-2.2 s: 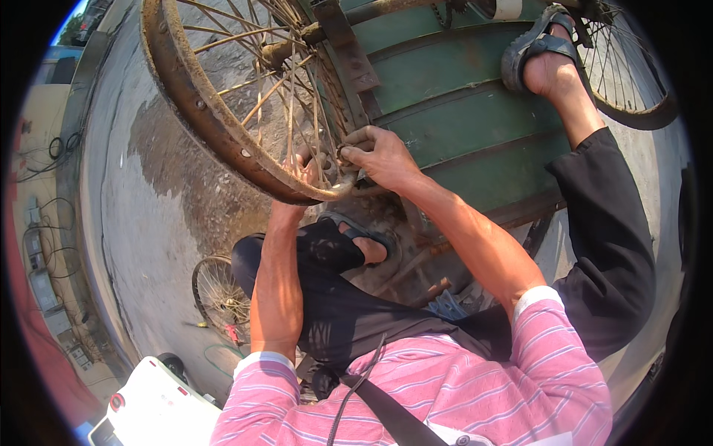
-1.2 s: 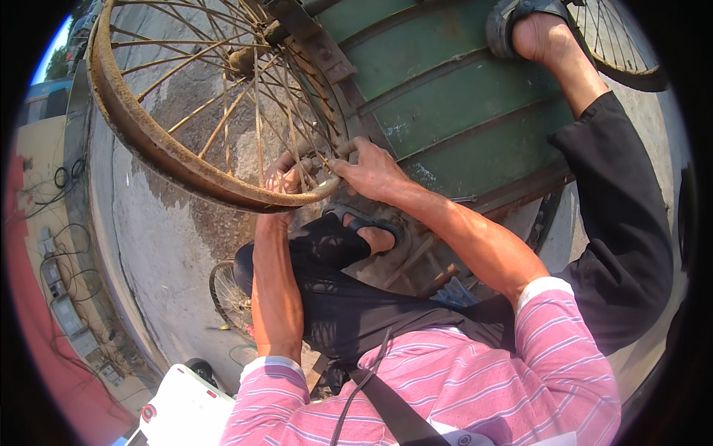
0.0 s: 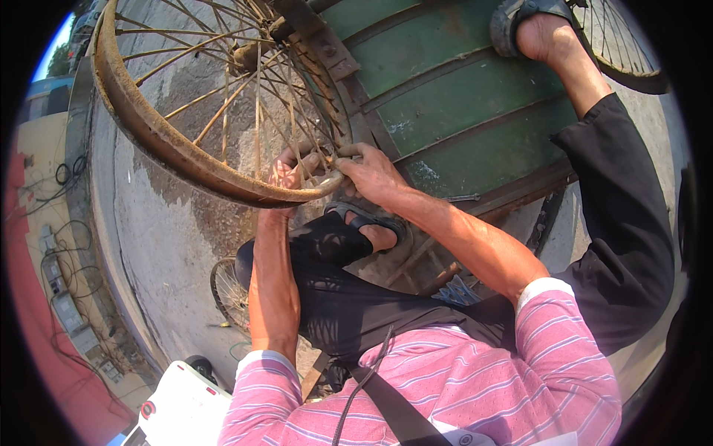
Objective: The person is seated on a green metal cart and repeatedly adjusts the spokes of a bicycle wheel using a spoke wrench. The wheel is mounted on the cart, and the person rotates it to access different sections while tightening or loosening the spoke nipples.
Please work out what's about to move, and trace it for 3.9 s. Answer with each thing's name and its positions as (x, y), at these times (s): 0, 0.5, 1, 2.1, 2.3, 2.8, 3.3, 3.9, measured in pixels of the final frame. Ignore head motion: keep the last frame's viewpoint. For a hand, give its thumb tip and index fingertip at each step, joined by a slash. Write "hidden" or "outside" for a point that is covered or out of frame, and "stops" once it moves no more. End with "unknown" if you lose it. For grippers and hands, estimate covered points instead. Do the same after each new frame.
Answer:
left hand: (316, 154)/(320, 146) (320, 152)/(321, 155) (324, 160)/(325, 155) (307, 129)/(305, 116) (311, 130)/(311, 116) (322, 120)/(322, 132) (292, 110)/(317, 124) (287, 114)/(307, 120)
right hand: (338, 162)/(344, 155) (337, 161)/(345, 153) (339, 165)/(348, 153) (328, 170)/(339, 165) (334, 170)/(343, 164) (328, 172)/(341, 166) (331, 167)/(344, 165) (323, 163)/(331, 161)

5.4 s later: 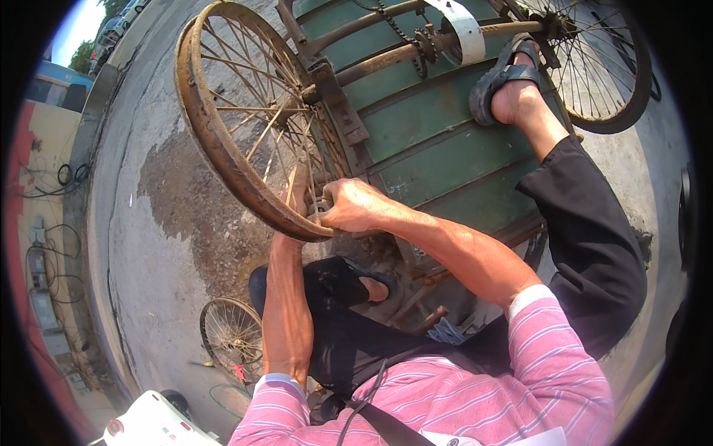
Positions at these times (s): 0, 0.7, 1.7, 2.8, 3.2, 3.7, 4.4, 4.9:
left hand: (297, 162)/(323, 174) (287, 170)/(311, 167) (283, 177)/(316, 180) (308, 178)/(316, 189) (317, 211)/(317, 214) (317, 209)/(318, 213) (309, 206)/(316, 208) (306, 207)/(319, 211)
right hand: (315, 222)/(331, 206) (323, 217)/(330, 215) (319, 223)/(340, 209) (324, 214)/(339, 221) (327, 207)/(344, 219) (317, 217)/(337, 218) (321, 209)/(336, 214) (327, 207)/(342, 215)

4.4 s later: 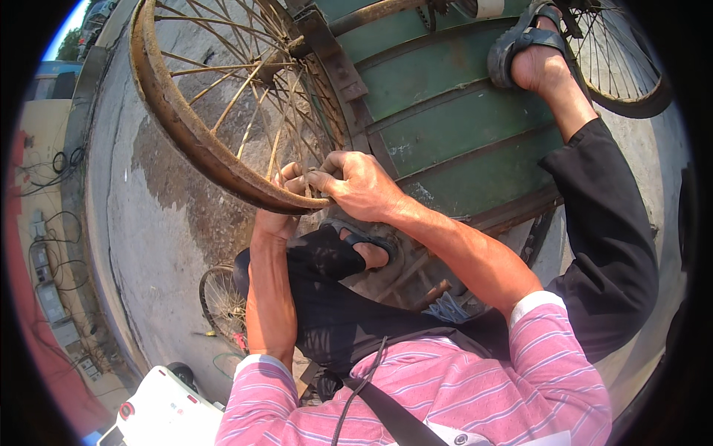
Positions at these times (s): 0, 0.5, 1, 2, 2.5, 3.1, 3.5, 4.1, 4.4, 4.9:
small metal spoke wrench: (309, 178) (311, 179) (319, 180) (322, 177) (322, 178) (322, 168) (342, 157) (334, 173) (330, 174) (328, 170)
left hand: (300, 173)/(308, 174) (297, 174)/(312, 177) (316, 181)/(321, 190) (336, 184)/(336, 169) (328, 184)/(322, 172) (313, 171)/(327, 177) (303, 166)/(329, 167) (305, 162)/(324, 172) stops
right hand: (312, 178)/(330, 182) (318, 175)/(337, 182) (325, 173)/(343, 183) (331, 178)/(330, 181) (327, 173)/(342, 182) (325, 158)/(340, 172) (346, 158)/(354, 167) (337, 172)/(352, 177) (335, 175)/(356, 172) (331, 169)/(344, 167)

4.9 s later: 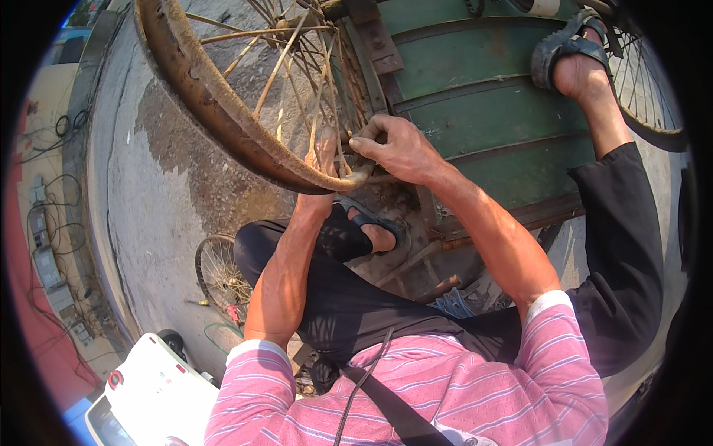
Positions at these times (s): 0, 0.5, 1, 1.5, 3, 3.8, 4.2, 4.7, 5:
rusty spoked wheel without tire: (273, 42) (272, 42) (273, 44) (275, 41) (280, 48) (278, 41) (278, 40) (284, 34) (294, 34)
left hand: (328, 132)/(347, 143) (325, 130)/(351, 144) (325, 130)/(345, 152) (322, 130)/(347, 136) (328, 138)/(344, 136) (347, 148)/(348, 158) (345, 150)/(351, 143) (332, 146)/(344, 141) (338, 149)/(352, 142)
right hand: (353, 144)/(366, 144) (350, 145)/(358, 140) (346, 147)/(361, 139) (352, 145)/(355, 139) (340, 151)/(359, 147) (353, 142)/(371, 152) (351, 152)/(360, 140) stops

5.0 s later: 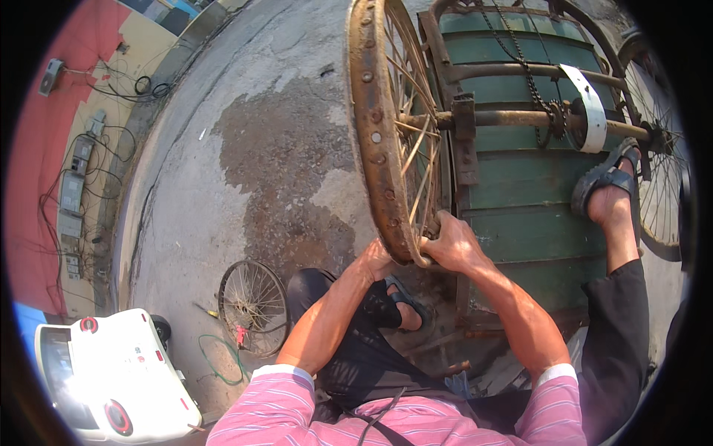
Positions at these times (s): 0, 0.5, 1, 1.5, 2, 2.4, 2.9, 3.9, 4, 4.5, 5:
rusty spoked wheel without tire: (397, 127) (407, 127) (408, 126) (405, 126) (411, 124) (412, 125) (410, 125) stops
left hand: (406, 234)/(416, 232) (415, 241)/(421, 233) (417, 235)/(426, 228) (412, 229)/(425, 227) (413, 227)/(424, 222) (416, 227)/(429, 224) (412, 232)/(428, 228) (417, 238)/(426, 231) stops
right hand: (414, 242)/(434, 231) (423, 239)/(437, 242) (426, 238)/(431, 233) (420, 237)/(427, 233) (417, 234)/(437, 225) (428, 234)/(439, 237) (423, 232)/(430, 229) (415, 235)/(438, 233) (418, 232)/(434, 238) (418, 228)/(436, 236) (433, 228)/(435, 234)

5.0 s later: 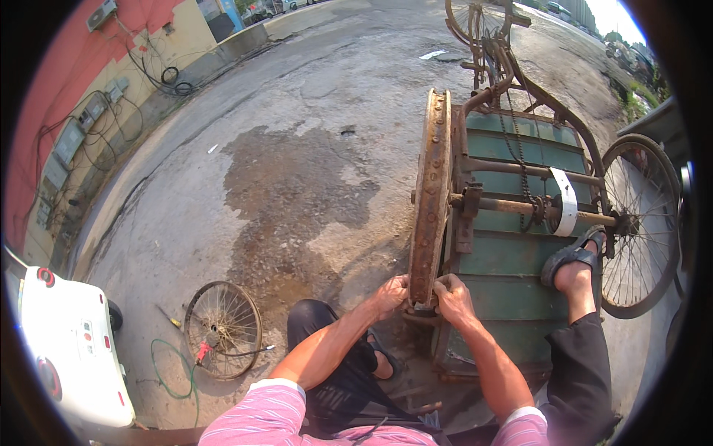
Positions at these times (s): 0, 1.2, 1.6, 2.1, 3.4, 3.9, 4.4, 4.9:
rusty spoked wheel without tire: (432, 198) (431, 197) (432, 198) (433, 198) (432, 196) (418, 192) stops
left hand: (422, 286)/(426, 288) (418, 294)/(419, 279) (418, 289)/(420, 283) (418, 291)/(416, 283) (412, 289)/(415, 276) (411, 284)/(409, 274) (417, 285)/(412, 276) (410, 281)/(407, 279)
right hand: (435, 282)/(434, 289) (428, 285)/(431, 282) (426, 290)/(431, 284) stops

